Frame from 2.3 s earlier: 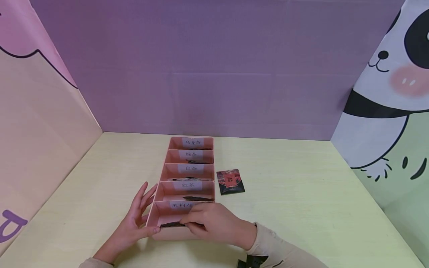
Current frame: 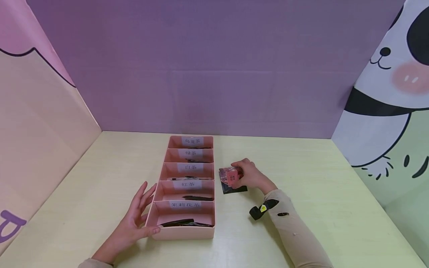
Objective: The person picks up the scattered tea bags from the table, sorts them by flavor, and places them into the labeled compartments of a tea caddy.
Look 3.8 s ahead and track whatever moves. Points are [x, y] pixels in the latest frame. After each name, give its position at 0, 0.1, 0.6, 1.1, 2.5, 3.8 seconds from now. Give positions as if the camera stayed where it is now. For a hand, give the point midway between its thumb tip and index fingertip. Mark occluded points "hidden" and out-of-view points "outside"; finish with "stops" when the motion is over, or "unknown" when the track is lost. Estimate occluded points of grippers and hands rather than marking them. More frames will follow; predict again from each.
black tea bag with red label: [233, 179] [235, 179] [237, 177] [239, 172] [235, 164] [183, 192]
right hand: [226, 175] [227, 174] [235, 169] [238, 164] [237, 156] [186, 183]

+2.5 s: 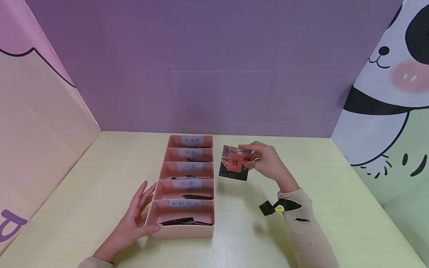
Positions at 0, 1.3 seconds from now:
black tea bag with red label: [235, 163] [182, 191]
right hand: [237, 155] [185, 182]

